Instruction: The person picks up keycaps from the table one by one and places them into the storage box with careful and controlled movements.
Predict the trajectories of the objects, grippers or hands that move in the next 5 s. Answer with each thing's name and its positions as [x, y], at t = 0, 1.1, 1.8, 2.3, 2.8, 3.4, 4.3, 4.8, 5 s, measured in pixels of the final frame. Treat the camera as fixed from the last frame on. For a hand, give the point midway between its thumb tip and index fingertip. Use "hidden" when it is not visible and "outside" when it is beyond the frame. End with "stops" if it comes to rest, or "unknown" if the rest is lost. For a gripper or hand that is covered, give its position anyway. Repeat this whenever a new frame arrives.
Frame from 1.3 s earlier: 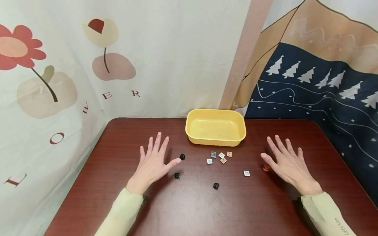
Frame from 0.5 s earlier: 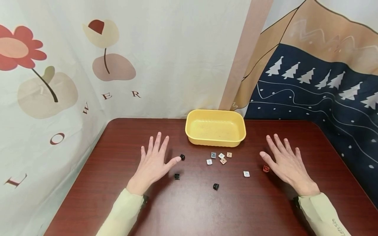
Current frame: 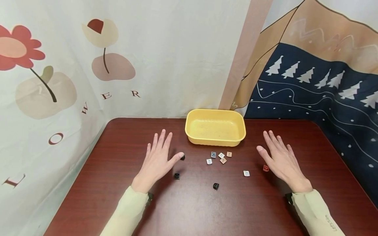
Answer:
left hand: [171, 143] [177, 137] [180, 135] [184, 131] unknown
right hand: [257, 140] [239, 131] [236, 132] [233, 134] [233, 134] [235, 138] [207, 183] [209, 191] [211, 190]

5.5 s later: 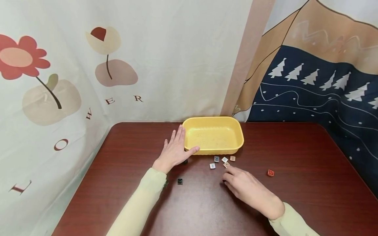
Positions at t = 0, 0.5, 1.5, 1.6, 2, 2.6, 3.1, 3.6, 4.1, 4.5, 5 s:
black keycap: [224, 180] [233, 156] [227, 139] [226, 139] [224, 137] stops
right hand: [218, 183] [226, 157] [221, 140] [220, 139] [218, 137] [218, 137] [222, 136] [239, 141] [252, 150] [257, 155] [255, 166]

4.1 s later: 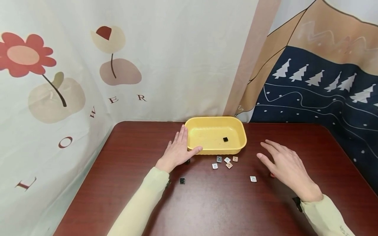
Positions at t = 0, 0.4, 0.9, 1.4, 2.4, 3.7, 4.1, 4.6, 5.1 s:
red keycap: [272, 175] [272, 175] [272, 175] [273, 173] [270, 170] [238, 145] [228, 139] [224, 137] [223, 138]
right hand: [255, 150] [260, 156] [258, 166] [261, 173] [260, 172] [230, 146] [221, 141] [216, 138] [216, 139]

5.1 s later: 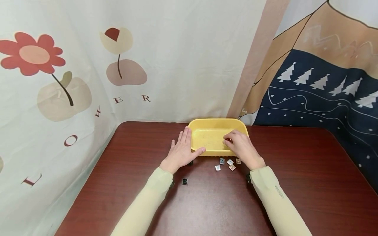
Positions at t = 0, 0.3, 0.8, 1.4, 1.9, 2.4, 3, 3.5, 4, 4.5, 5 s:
right hand: [219, 140] [218, 141] [217, 141] [223, 136] [230, 139] [235, 150] [240, 160] [242, 173] [245, 179] [247, 183] [247, 184]

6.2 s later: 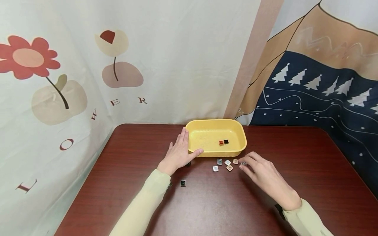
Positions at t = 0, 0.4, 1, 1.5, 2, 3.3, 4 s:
white keycap: [244, 164] [240, 156] [238, 145] [233, 139] [230, 139] [228, 148] [228, 148]
right hand: [235, 166] [232, 157] [229, 146] [225, 140] [223, 139] [220, 140] [229, 146]

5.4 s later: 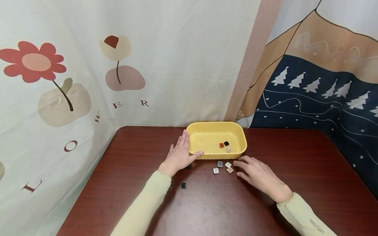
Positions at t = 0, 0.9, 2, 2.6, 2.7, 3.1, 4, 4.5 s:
peach keycap: [236, 163] [236, 165] [242, 170] [239, 160] [238, 158] [232, 150] [225, 143] [221, 142]
right hand: [231, 169] [232, 170] [236, 173] [232, 163] [231, 161] [225, 153] [216, 146] [213, 144]

